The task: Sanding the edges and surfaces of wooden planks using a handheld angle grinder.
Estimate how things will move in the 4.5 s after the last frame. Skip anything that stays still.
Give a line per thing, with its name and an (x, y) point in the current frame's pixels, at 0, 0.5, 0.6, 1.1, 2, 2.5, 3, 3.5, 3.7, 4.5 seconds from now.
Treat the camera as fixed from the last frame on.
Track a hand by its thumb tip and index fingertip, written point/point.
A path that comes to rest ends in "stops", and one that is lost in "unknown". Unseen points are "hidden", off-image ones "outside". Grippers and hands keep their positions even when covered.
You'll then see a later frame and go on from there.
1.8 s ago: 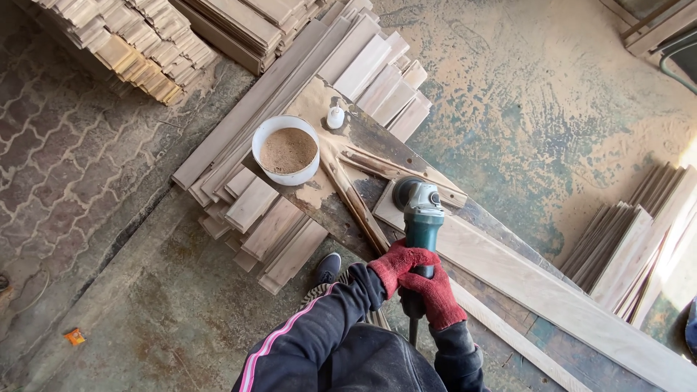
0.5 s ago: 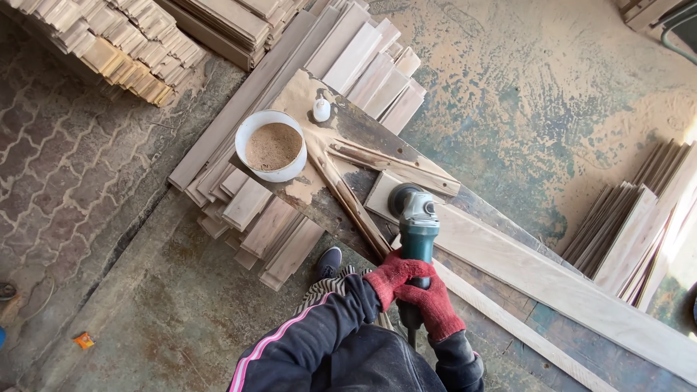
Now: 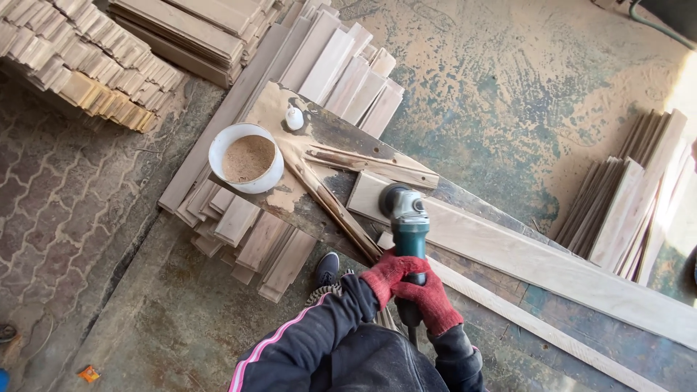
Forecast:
teal angle grinder: (409, 238) (439, 241) (430, 237) (377, 231) (438, 244) (405, 244) (437, 257) (380, 240) (372, 233) (504, 265)
left hand: (421, 268)/(424, 261) (448, 268)/(447, 262) (439, 266)/(439, 259) (389, 254)/(394, 248) (444, 271)/(444, 266) (417, 275)/(418, 268) (442, 289)/(443, 281) (390, 269)/(394, 260) (387, 260)/(387, 252) (516, 292)/(511, 290)
right hand: (399, 289)/(404, 266) (420, 283)/(424, 271) (413, 282)/(419, 265) (373, 281)/(377, 261) (416, 286)/(421, 275) (393, 296)/(402, 271) (412, 303)/(418, 288) (369, 291)/(375, 268) (363, 287)/(367, 267) (482, 306)/(479, 296)

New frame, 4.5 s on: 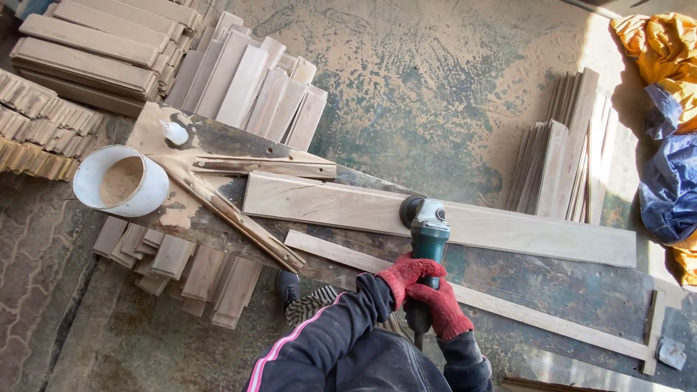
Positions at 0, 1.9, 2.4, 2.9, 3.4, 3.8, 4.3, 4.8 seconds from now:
teal angle grinder: (428, 244) hidden (404, 296) (404, 323) (384, 291) (396, 289) (445, 297) (430, 290)
long wide pale wooden plank: (438, 222) (507, 290) (476, 283) (473, 271) stops
right hand: (413, 289)/(414, 280) (451, 266)/(479, 250) (387, 353)/(394, 324) (370, 375)/(379, 345) (372, 346)/(380, 312) (392, 356)/(394, 330) (431, 360)/(433, 343) (419, 349)/(421, 332)

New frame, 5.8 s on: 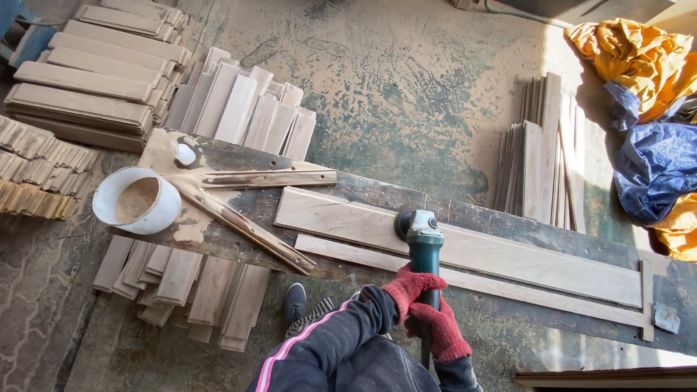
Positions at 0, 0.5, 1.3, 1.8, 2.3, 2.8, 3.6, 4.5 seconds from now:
teal angle grinder: (424, 253) (413, 250) (389, 257) (441, 264) (417, 258) (376, 250) (321, 245) (325, 239)
left hand: (439, 284)/(434, 272) (426, 284)/(422, 270) (407, 285)/(401, 275) (444, 291)/(440, 284) (429, 284)/(424, 277) (390, 276)/(387, 268) (336, 266)/(336, 259) (341, 258)/(341, 253)
right hand: (416, 308)/(417, 298) (403, 306)/(404, 297) (385, 315)/(389, 301) (417, 321)/(418, 312) (401, 312)/(402, 306) (370, 307)/(374, 299) (325, 303)/(331, 290) (332, 296)/(336, 281)

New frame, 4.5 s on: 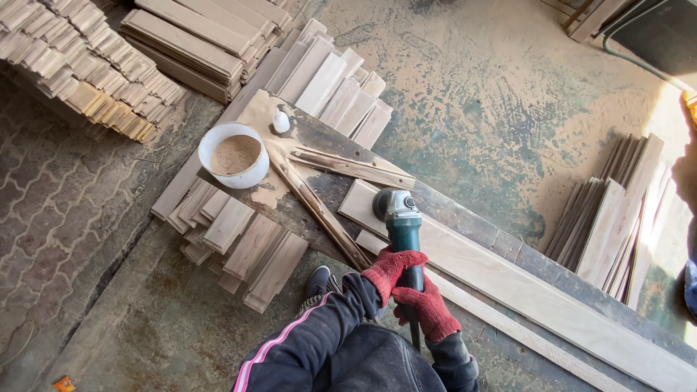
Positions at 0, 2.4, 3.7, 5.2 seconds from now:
teal angle grinder: (404, 235) hidden (410, 271) (416, 259)
long wide pale wooden plank: (509, 285) (485, 291) (520, 290) (523, 292)
right hand: (399, 292)/(401, 279) (477, 280)/(508, 265) (379, 299)/(397, 285) (385, 310)/(399, 302)

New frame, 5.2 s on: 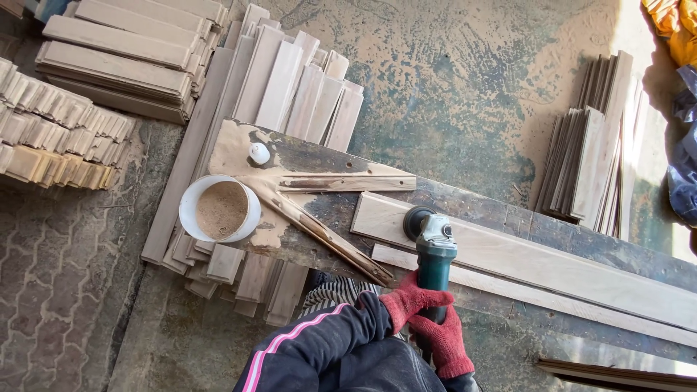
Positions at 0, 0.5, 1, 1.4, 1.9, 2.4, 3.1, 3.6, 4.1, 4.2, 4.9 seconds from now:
teal angle grinder: (433, 264) (404, 250) (385, 251) (392, 249) (385, 239) (394, 253) (435, 266) (395, 259) (456, 262) (473, 265) (526, 280)
left hand: (446, 297)/(441, 281) (419, 290)/(415, 274) (402, 291)/(400, 276) (407, 286)/(407, 273) (402, 275)/(401, 261) (409, 291)/(409, 278) (443, 303)/(441, 291) (413, 290)/(413, 281) (469, 291)/(465, 282) (485, 291)/(479, 283) (548, 315)/(534, 301)
right hand: (415, 321)/(424, 306) (390, 314)/(405, 284) (374, 317)/(392, 279) (380, 312)/(396, 277) (376, 302)/(390, 268) (382, 316)/(400, 280) (410, 321)/(421, 303) (387, 325)/(401, 285) (445, 321)/(454, 285) (466, 323)/(472, 286) (508, 337)/(510, 312)

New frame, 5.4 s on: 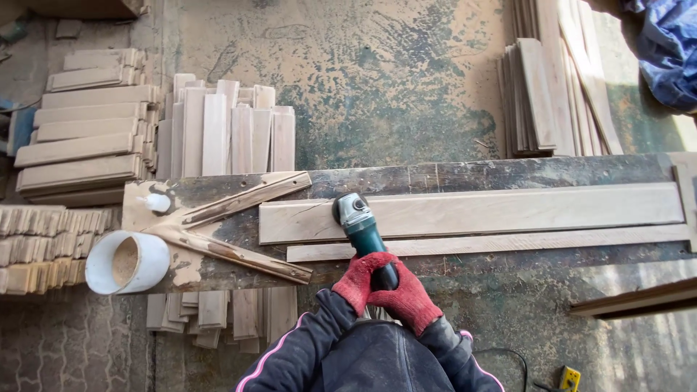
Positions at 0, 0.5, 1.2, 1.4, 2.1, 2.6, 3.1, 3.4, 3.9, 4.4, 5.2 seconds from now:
teal angle grinder: (366, 237) (433, 230) (497, 239) (485, 244) (416, 254) (409, 256) (362, 261) (368, 258) (374, 253) (339, 250) (513, 226)
left hand: (386, 259)/(389, 253) (452, 255)/(447, 251) (517, 266)/(511, 261) (505, 273)/(499, 268) (437, 279)/(434, 273) (428, 282)/(426, 275) (387, 280)/(388, 270) (394, 277)/(395, 269) (397, 276)/(396, 270) (363, 268)/(371, 261) (543, 248)/(529, 243)
right hand: (372, 301)/(377, 258) (430, 290)/(434, 265) (479, 297)/(485, 281) (468, 304)/(475, 287) (418, 319)/(422, 293) (413, 322)/(416, 293) (381, 325)/(376, 277) (387, 324)/(385, 276) (387, 319)/(387, 282) (365, 313)/(362, 267) (520, 287)/(517, 268)

